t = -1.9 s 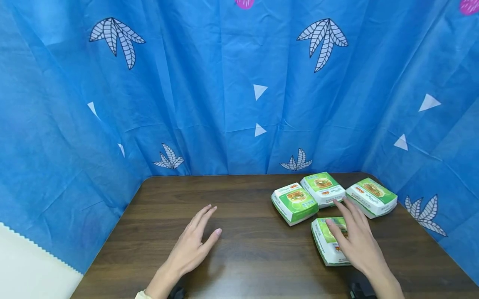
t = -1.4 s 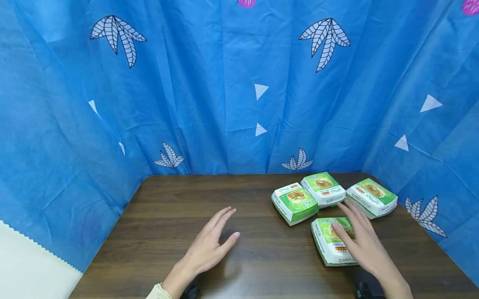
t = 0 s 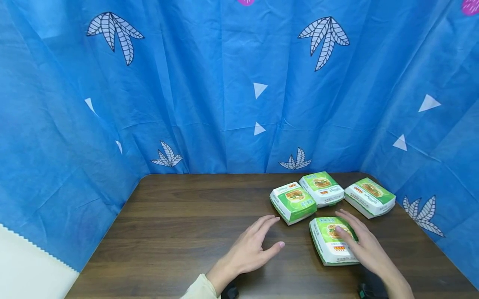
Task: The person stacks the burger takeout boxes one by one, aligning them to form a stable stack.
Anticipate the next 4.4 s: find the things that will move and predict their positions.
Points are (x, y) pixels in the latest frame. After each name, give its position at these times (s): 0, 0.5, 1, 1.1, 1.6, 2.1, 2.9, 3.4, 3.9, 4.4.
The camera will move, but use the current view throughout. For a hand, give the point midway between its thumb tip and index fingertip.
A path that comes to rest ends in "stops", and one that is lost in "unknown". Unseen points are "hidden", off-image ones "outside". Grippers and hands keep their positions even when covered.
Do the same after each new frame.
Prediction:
green and white burger box: (335, 240) (335, 240) (335, 240) (335, 240) (335, 240) (335, 240) (336, 239) (335, 238) (333, 235) (325, 232)
left hand: (283, 232) (294, 232) (302, 232) (304, 233) (312, 233) (324, 234) (330, 236) (330, 235) (327, 232) (321, 229)
right hand: (337, 221) (335, 222) (334, 223) (334, 223) (334, 224) (334, 224) (333, 224) (333, 224) (331, 221) (325, 218)

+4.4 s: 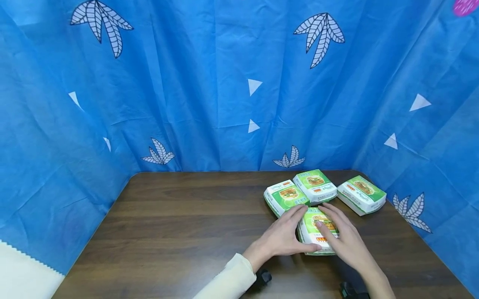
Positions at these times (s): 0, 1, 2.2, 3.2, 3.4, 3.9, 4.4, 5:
green and white burger box: (320, 231) (303, 226) (278, 221) (257, 216) (255, 215) (248, 215) (244, 216) (241, 217)
left hand: (315, 228) (298, 225) (270, 218) (249, 213) (246, 213) (240, 213) (235, 214) (231, 214)
right hand: (318, 217) (301, 214) (275, 209) (254, 204) (252, 204) (245, 204) (240, 206) unknown

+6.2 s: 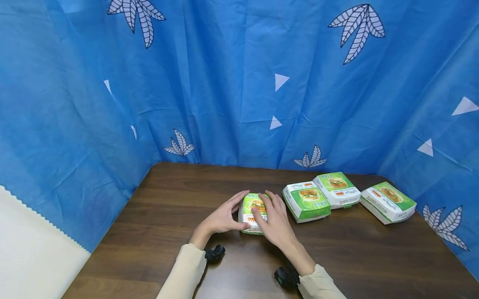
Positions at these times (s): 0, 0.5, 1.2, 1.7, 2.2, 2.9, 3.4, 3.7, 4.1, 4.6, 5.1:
right hand: (255, 204) (256, 202) (261, 196) (278, 187) (294, 182) (308, 184) (307, 188) (306, 191) (305, 193) stops

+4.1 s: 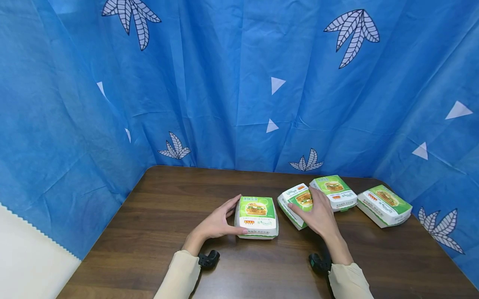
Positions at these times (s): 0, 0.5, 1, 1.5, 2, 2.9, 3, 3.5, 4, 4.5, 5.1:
green and white burger box: (302, 205) (301, 206) (301, 205) (301, 206) (300, 203) (295, 196) (295, 196) (287, 197) (279, 199) (270, 201) (264, 202)
right hand: (302, 197) (301, 197) (301, 198) (301, 198) (302, 195) (299, 189) (298, 188) (290, 191) (281, 193) (271, 196) (263, 199)

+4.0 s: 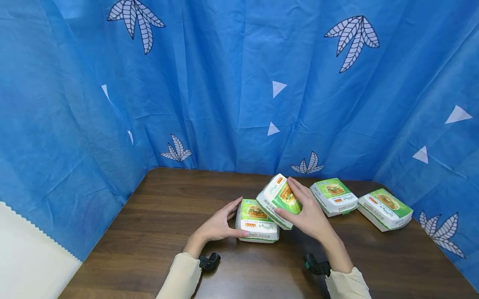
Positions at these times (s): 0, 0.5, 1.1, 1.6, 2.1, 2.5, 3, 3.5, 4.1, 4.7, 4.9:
green and white burger box: (280, 201) (271, 203) (265, 204) (262, 205) stops
left hand: (244, 216) (244, 216) (245, 217) (245, 216) (245, 217) (244, 213) (248, 202) stops
right hand: (282, 195) (272, 198) (264, 201) (262, 204) unknown

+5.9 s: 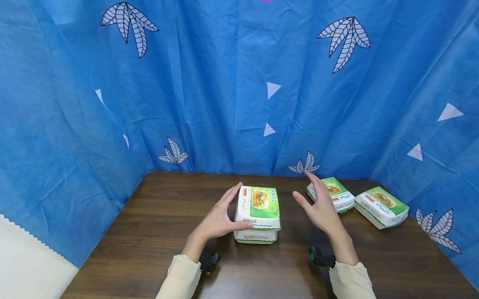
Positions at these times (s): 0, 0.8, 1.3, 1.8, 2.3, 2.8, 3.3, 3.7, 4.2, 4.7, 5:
right hand: (301, 183) (323, 180) (334, 183) (338, 188) (338, 195) (340, 198) (341, 199) stops

